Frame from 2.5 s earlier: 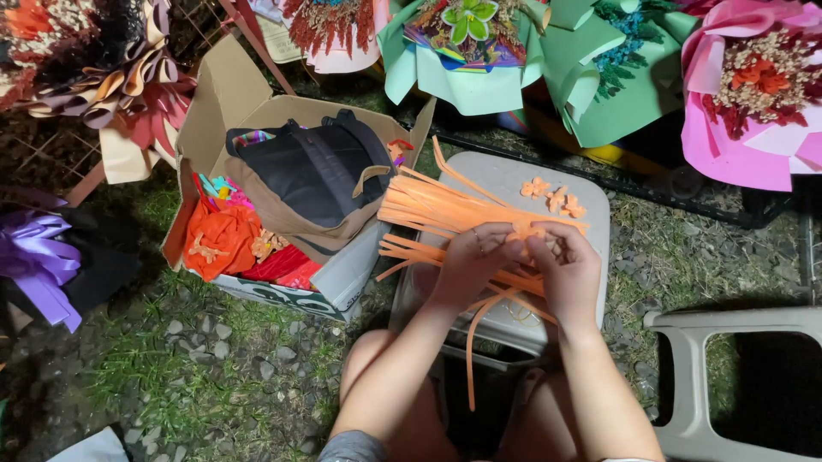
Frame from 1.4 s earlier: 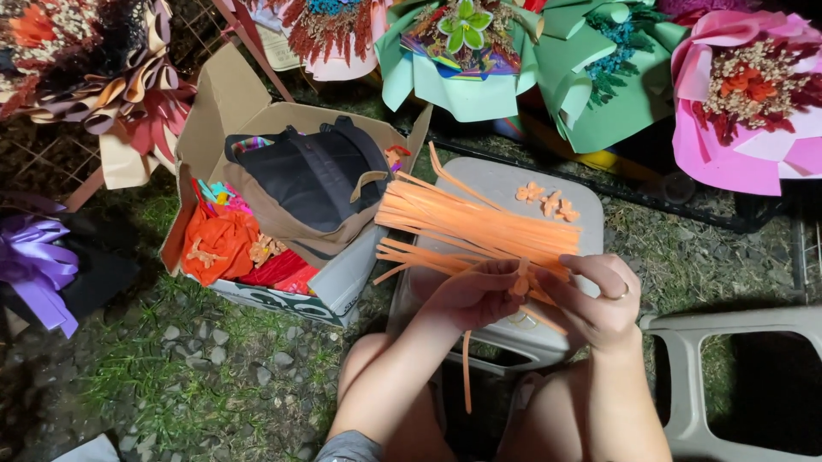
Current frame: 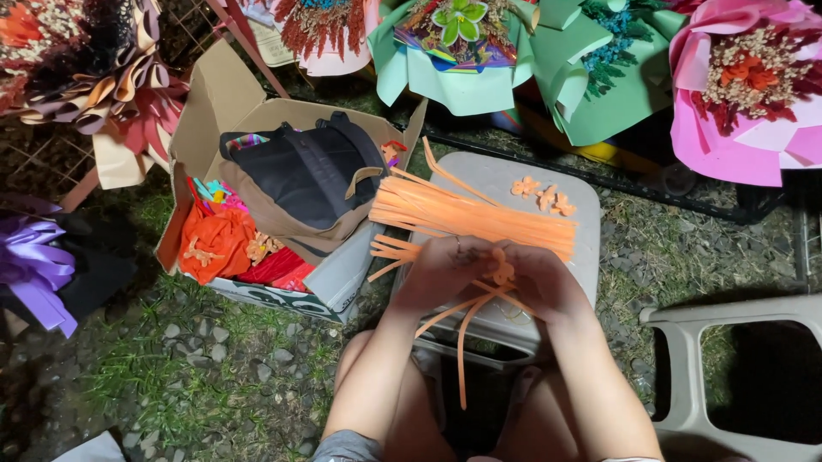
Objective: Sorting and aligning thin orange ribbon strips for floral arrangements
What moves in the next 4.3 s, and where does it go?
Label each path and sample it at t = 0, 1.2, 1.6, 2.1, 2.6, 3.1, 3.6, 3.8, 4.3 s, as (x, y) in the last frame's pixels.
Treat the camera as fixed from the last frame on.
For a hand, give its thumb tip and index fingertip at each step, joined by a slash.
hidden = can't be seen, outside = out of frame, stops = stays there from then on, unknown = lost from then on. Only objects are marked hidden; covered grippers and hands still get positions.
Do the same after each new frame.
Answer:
small orange pipe-cleaner flower: (502, 267) (509, 252) (502, 243) (504, 250) (511, 239) (561, 207) (524, 189) stops
left hand: (494, 263)/(499, 255) (503, 256)/(504, 250) (504, 243)/(501, 234) (497, 245)/(495, 245) (499, 236)/(502, 232) (484, 226)/(488, 217) (488, 238)/(487, 208) (489, 247)/(489, 226) (490, 230)/(489, 201)
right hand: (494, 263)/(492, 267) (509, 250)/(513, 254) (506, 248)/(508, 244) (508, 257)/(510, 255) (507, 253)/(515, 244) (581, 221)/(576, 217) (546, 236)/(546, 226) (550, 248)/(548, 238) (585, 240)/(579, 244)

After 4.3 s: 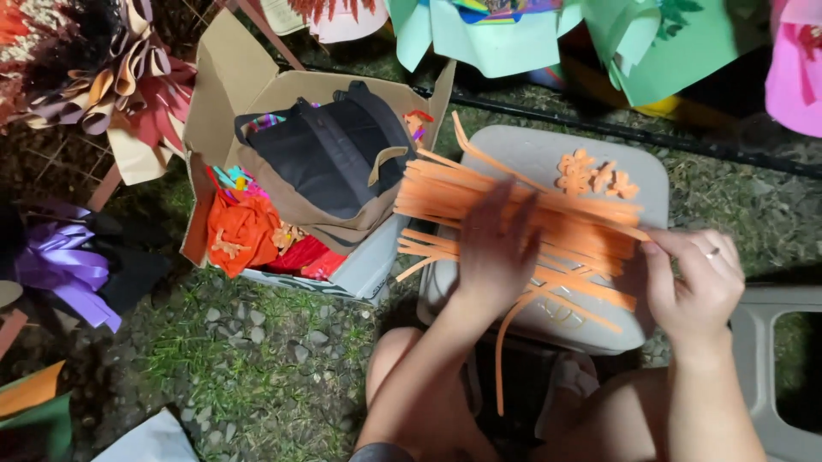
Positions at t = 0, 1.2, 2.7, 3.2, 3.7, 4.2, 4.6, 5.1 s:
orange pipe-cleaner strip: (604, 221) (559, 256) (567, 249) (572, 261) (561, 263) (576, 266) (579, 270) (581, 360)
left hand: (536, 225)/(536, 193) (544, 254)/(562, 234) (555, 259)/(558, 253) (565, 267)/(562, 281) (570, 284)/(560, 276) (567, 278)/(558, 280) (579, 274)/(571, 278) (591, 323)/(585, 327)
right hand: (658, 237)/(649, 240) (573, 264)/(564, 251) (576, 259)/(575, 255) (584, 264)/(589, 267) (581, 258)/(574, 263) (587, 250)/(586, 255) (591, 256)/(597, 267) (609, 307)/(594, 306)

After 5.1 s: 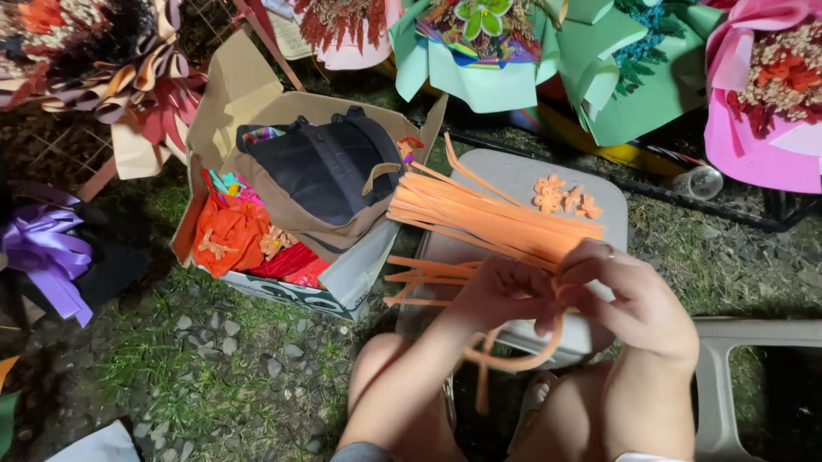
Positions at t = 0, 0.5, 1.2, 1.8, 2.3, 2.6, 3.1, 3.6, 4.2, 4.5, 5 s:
orange pipe-cleaner strip: (550, 340) (546, 326) (570, 270) (569, 251) (555, 262) (551, 256) (548, 257) (529, 248) (554, 269) (543, 296) (563, 278)
left hand: (559, 307)/(554, 313) (548, 301)/(543, 297) (540, 255)/(533, 249) (533, 254)/(546, 246) (529, 261)/(545, 243) (536, 263)/(553, 249) (538, 257)/(547, 254) (531, 251)/(533, 250) (550, 276)/(544, 276) (546, 300)/(545, 313) (552, 284)/(538, 293)
right hand: (574, 291)/(562, 293) (545, 280)/(566, 293) (554, 270)/(545, 270) (556, 242)/(559, 243) (566, 262)/(554, 259) (555, 257)/(561, 252) (554, 255)/(552, 248) (534, 266)/(535, 237) (563, 263)/(563, 272) (564, 295)/(564, 300) (566, 271)/(562, 276)

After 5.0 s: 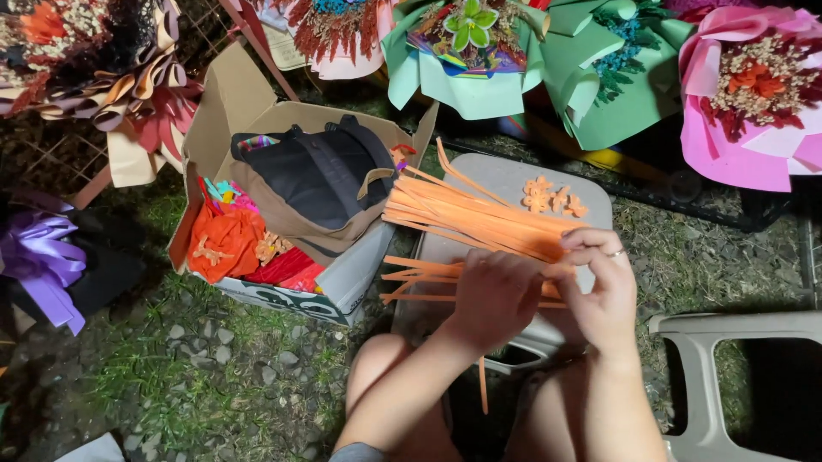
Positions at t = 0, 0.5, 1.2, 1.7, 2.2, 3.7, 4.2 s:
orange pipe-cleaner strip: (554, 272) (544, 296) (562, 277) (537, 251) (538, 254) (529, 239) (512, 236)
left hand: (543, 278)/(530, 287) (546, 290)/(545, 301) (558, 288)/(550, 289) (521, 257)/(528, 228) (524, 255)/(526, 252) (520, 235)/(527, 228) (512, 236)/(513, 232)
right hand: (556, 265)/(553, 269) (562, 280)/(563, 280) (569, 275)/(575, 273) (548, 264)/(546, 258) (538, 257)/(541, 261) (537, 246)/(544, 249) (517, 250)/(520, 249)

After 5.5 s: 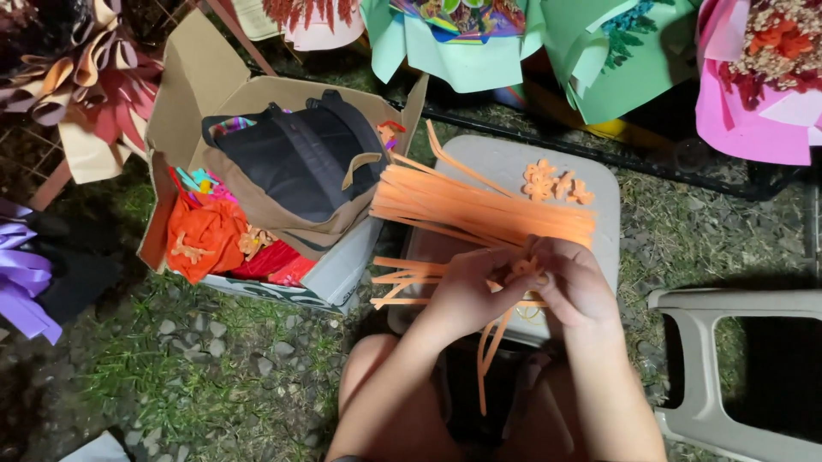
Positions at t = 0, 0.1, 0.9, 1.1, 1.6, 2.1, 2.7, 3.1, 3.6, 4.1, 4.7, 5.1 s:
orange pipe-cleaner strip: (521, 271) (523, 270) (545, 278) (548, 274) (556, 312) (564, 312) (552, 282) (528, 257) (559, 255) (559, 250) (533, 254) (527, 258)
left hand: (531, 273)/(516, 288) (531, 271)/(519, 287) (539, 289)/(528, 299) (544, 286)/(538, 290) (558, 325)/(546, 327) (551, 319)/(557, 325) (554, 296)/(557, 298) (526, 233)/(522, 245) (547, 248)/(544, 254) (553, 246)/(542, 250) (537, 251)/(528, 247) (533, 250)/(529, 250)
right hand: (536, 253)/(534, 264) (535, 255)/(533, 266) (544, 298)/(551, 289) (544, 290)/(556, 286) (566, 305)/(563, 304) (573, 313)/(568, 312) (569, 281)/(571, 289) (543, 273)/(541, 262) (584, 261)/(585, 258) (556, 264)/(571, 261) (548, 259)/(544, 260) (549, 262)/(542, 265)

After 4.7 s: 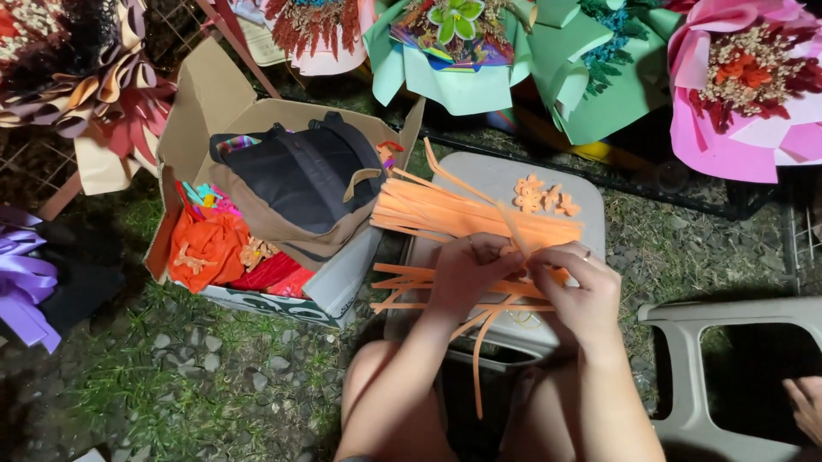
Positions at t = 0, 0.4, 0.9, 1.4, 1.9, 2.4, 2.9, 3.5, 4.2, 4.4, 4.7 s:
orange pipe-cleaner strip: (523, 257) (517, 262) (520, 256) (525, 254) (521, 255) (510, 257) (517, 253) (515, 267) (516, 269) (517, 258) (542, 288)
left hand: (526, 255)/(518, 252) (523, 256)/(519, 256) (530, 250)/(512, 256) (520, 252)/(505, 280) (524, 254)/(505, 276) (512, 256)/(501, 262) (519, 257)/(511, 255) (510, 277)/(502, 236) (523, 271)/(506, 238) (522, 255)/(500, 241) (538, 279)/(538, 274)
right hand: (536, 261)/(532, 261) (537, 264)/(530, 266) (529, 258)/(532, 261) (537, 250)/(532, 243) (537, 259)/(547, 255) (526, 264)/(523, 260) (531, 262)/(530, 262) (515, 273)/(519, 249) (520, 264)/(522, 267) (534, 252)/(535, 230) (542, 283)/(542, 281)

